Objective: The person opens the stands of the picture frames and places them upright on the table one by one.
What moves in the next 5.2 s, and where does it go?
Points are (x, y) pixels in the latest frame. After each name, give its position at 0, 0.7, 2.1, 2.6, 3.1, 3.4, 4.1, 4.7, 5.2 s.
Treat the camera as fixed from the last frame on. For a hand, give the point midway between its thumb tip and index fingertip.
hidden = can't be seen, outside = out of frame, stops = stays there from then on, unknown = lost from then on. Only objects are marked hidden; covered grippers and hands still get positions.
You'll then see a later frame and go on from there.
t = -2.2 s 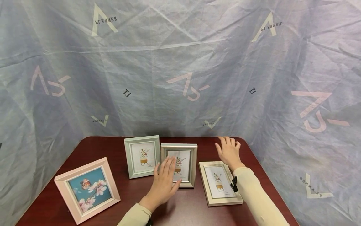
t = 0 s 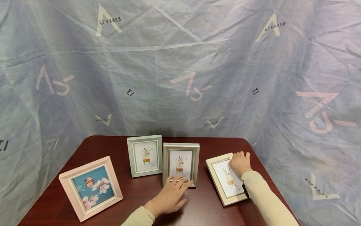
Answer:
cream picture frame with plant print: (228, 179) (236, 168) (233, 151) (223, 147) (217, 147) (216, 150) (215, 166) (212, 171) (215, 170)
left hand: (191, 191) (187, 182) (176, 159) (173, 157) (170, 157) (168, 156) (167, 156) (169, 159) (170, 160)
right hand: (235, 161) (240, 147) (241, 131) (233, 129) (227, 130) (223, 131) (215, 149) (219, 158) (224, 163)

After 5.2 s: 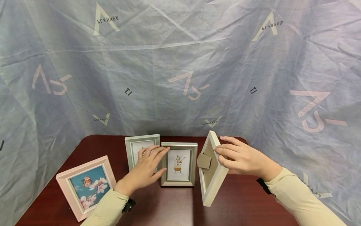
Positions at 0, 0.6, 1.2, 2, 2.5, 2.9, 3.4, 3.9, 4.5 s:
cream picture frame with plant print: (212, 168) (207, 165) (198, 169) (193, 169) (194, 169) (195, 170) (196, 170) (198, 169) (197, 166)
left hand: (168, 159) (173, 158) (181, 160) (182, 161) (182, 162) (181, 162) (179, 161) (177, 161) (177, 157)
right hand: (221, 161) (226, 160) (216, 162) (209, 163) (209, 163) (209, 163) (207, 163) (205, 163) (204, 160)

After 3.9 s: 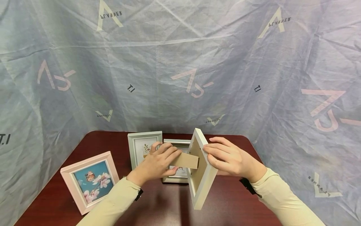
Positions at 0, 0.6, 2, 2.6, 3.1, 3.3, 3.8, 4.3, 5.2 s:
cream picture frame with plant print: (201, 168) (200, 165) (205, 150) (211, 152) (213, 156) (215, 159) (216, 171) (214, 180) (214, 187)
left hand: (180, 159) (180, 155) (177, 151) (184, 151) (187, 152) (189, 154) (194, 159) (195, 164) (199, 166)
right hand: (208, 163) (208, 159) (221, 138) (225, 140) (228, 144) (231, 148) (235, 156) (236, 166) (234, 177)

